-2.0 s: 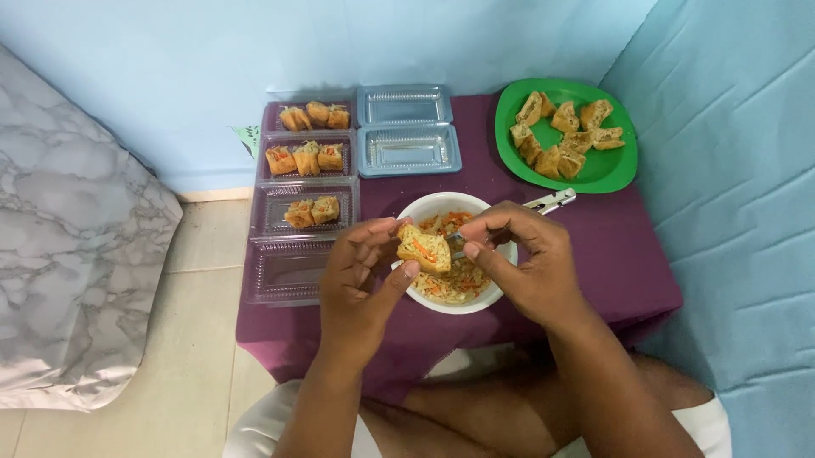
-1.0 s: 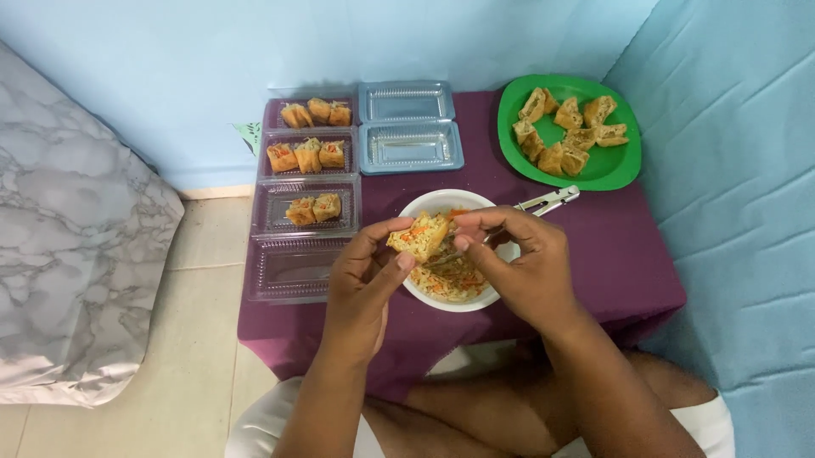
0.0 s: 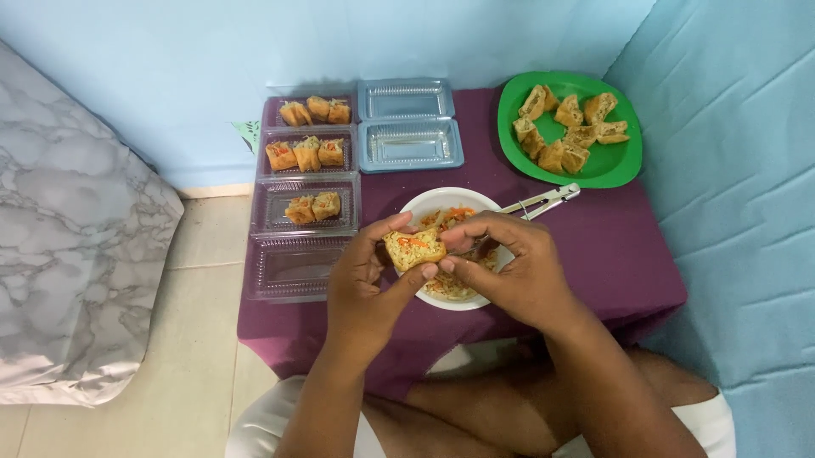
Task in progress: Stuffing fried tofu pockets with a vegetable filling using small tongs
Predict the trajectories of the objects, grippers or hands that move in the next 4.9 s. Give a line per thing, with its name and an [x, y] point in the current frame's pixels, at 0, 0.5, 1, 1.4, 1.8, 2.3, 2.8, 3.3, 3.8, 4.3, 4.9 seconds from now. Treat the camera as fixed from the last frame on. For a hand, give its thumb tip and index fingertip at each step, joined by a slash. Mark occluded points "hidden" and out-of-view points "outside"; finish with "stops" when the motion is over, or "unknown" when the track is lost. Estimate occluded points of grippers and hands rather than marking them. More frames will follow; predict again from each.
right hand: [444, 264]/[447, 246] [445, 269]/[451, 257] [445, 266]/[450, 260] [451, 257]/[455, 258] [452, 261]/[454, 252] [446, 258]/[451, 255] [446, 253]/[452, 253] [455, 249]/[460, 250] [449, 251]/[449, 254] [451, 251]/[455, 261] [465, 255]/[469, 255]

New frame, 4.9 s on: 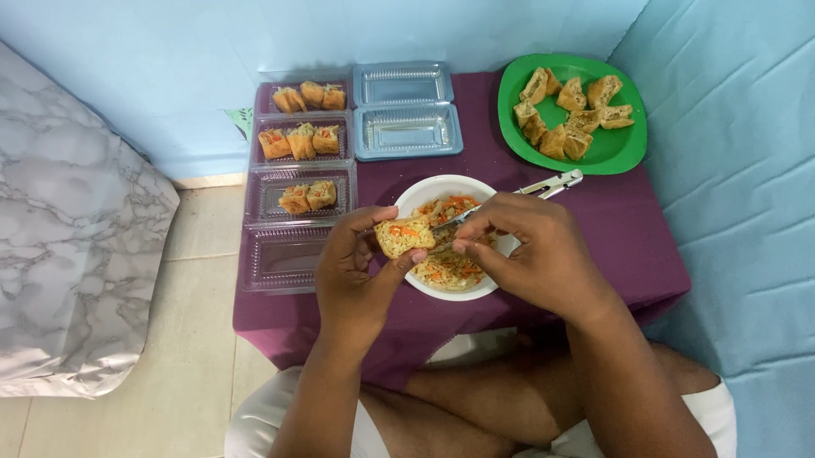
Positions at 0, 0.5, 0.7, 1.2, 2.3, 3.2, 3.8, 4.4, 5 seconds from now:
stuffed fried tofu pocket: [405, 237] [410, 237] [411, 237] [412, 237] [403, 231] [429, 232] [420, 234] [416, 237] [414, 237]
left hand: [427, 252]/[397, 213] [432, 256]/[402, 213] [429, 257]/[401, 213] [429, 256]/[399, 212] [425, 246]/[385, 206] [428, 257]/[406, 207] [412, 260]/[405, 206] [403, 255]/[408, 209] [403, 254]/[406, 210]
right hand: [464, 243]/[468, 243] [441, 253]/[444, 239] [441, 251]/[446, 241] [446, 243]/[444, 239] [462, 223]/[471, 244] [446, 256]/[444, 210] [452, 287]/[430, 224] [433, 310]/[416, 242] [432, 313]/[412, 239]

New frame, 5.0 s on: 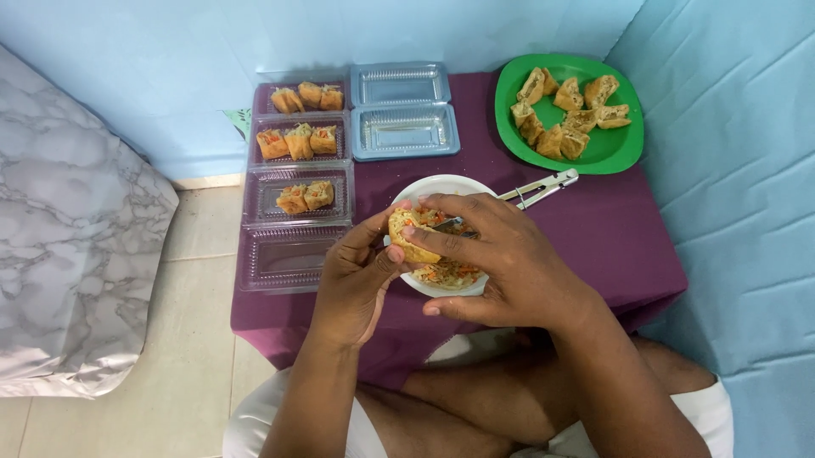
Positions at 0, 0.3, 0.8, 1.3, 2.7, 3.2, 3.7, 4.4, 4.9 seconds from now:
stuffed fried tofu pocket: [411, 237] [408, 234] [420, 241] [433, 246] [432, 244] [427, 241] [425, 238] [427, 234] [422, 231]
left hand: [400, 253]/[404, 210] [397, 250]/[403, 209] [409, 257]/[414, 212] [424, 264]/[427, 215] [424, 265]/[423, 211] [419, 258]/[421, 212] [415, 258]/[417, 209] [420, 265]/[408, 210] [415, 257]/[406, 206]
right hand: [429, 313]/[409, 238] [430, 312]/[413, 235] [450, 288]/[418, 230] [464, 243]/[444, 225] [462, 263]/[434, 223] [438, 289]/[427, 231] [457, 273]/[433, 220] [457, 270]/[438, 207] [456, 282]/[438, 219]

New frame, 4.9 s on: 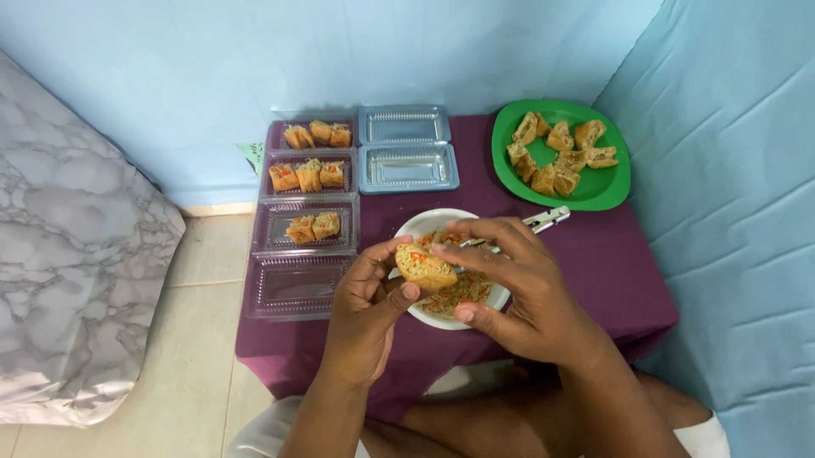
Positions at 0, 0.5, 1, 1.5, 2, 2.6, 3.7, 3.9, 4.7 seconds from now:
stuffed fried tofu pocket: [424, 266] [425, 254] [441, 343] outside outside outside [479, 282] [487, 274] [473, 286]
left hand: [417, 291]/[409, 242] [421, 280]/[403, 234] [434, 388]/[408, 319] outside outside outside [442, 296]/[444, 287] [452, 286]/[454, 282] [440, 298]/[445, 276]
right hand: [456, 315]/[439, 255] [486, 235]/[479, 243] [485, 373]/[480, 284] outside outside outside [503, 292]/[484, 244] [509, 288]/[490, 243] [492, 297]/[478, 251]

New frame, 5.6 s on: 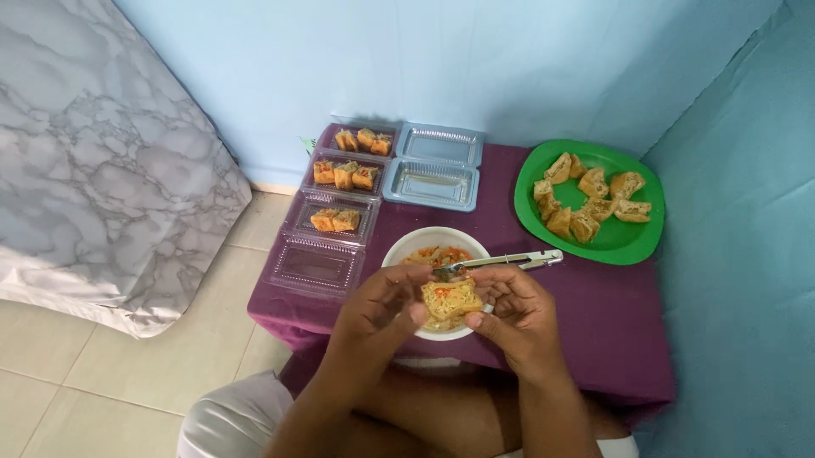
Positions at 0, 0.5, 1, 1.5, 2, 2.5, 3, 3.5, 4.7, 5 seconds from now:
stuffed fried tofu pocket: [451, 299] [440, 307] [436, 303] [436, 306] [438, 307] [439, 308] [427, 298] [431, 302] [415, 290] [423, 290]
left hand: [423, 317]/[431, 276] [430, 334]/[425, 275] [425, 328]/[425, 274] [425, 329]/[425, 279] [431, 334]/[431, 278] [432, 332]/[431, 280] [424, 327]/[401, 282] [432, 334]/[407, 290] [418, 320]/[391, 276] [422, 320]/[396, 277]
right hand: [468, 320]/[471, 275] [475, 311]/[468, 286] [465, 318]/[464, 297] [463, 321]/[465, 305] [463, 320]/[466, 307] [465, 319]/[469, 307] [460, 321]/[464, 303] [455, 320]/[460, 297] [455, 308]/[458, 294] [443, 323]/[453, 261]

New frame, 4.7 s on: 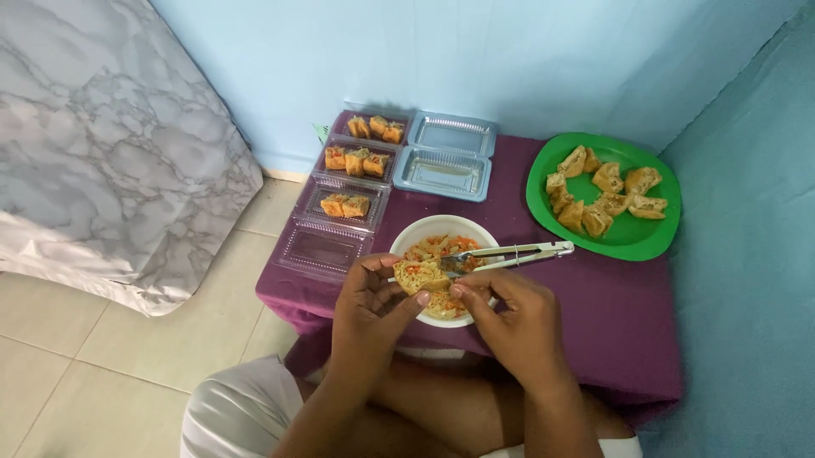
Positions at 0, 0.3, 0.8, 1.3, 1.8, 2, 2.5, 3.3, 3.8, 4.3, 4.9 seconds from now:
stuffed fried tofu pocket: [422, 276] [429, 276] [439, 281] [435, 290] [430, 302] [426, 300] [410, 288] [404, 285] [406, 289] stops
left hand: [424, 305]/[399, 261] [427, 305]/[404, 262] [422, 308]/[415, 260] [411, 316]/[407, 280] [422, 345]/[413, 288] [415, 339]/[409, 283] [407, 323]/[394, 272] [393, 311]/[395, 258] [395, 321]/[403, 266] stops
right hand: [461, 294]/[464, 282] [448, 309]/[460, 248] [456, 308]/[462, 263] [456, 308]/[465, 280] [448, 321]/[471, 293] [441, 325]/[461, 293] [444, 320]/[451, 291] [422, 339]/[408, 287] [415, 342]/[404, 292] [414, 338]/[399, 286] [414, 337]/[406, 284]

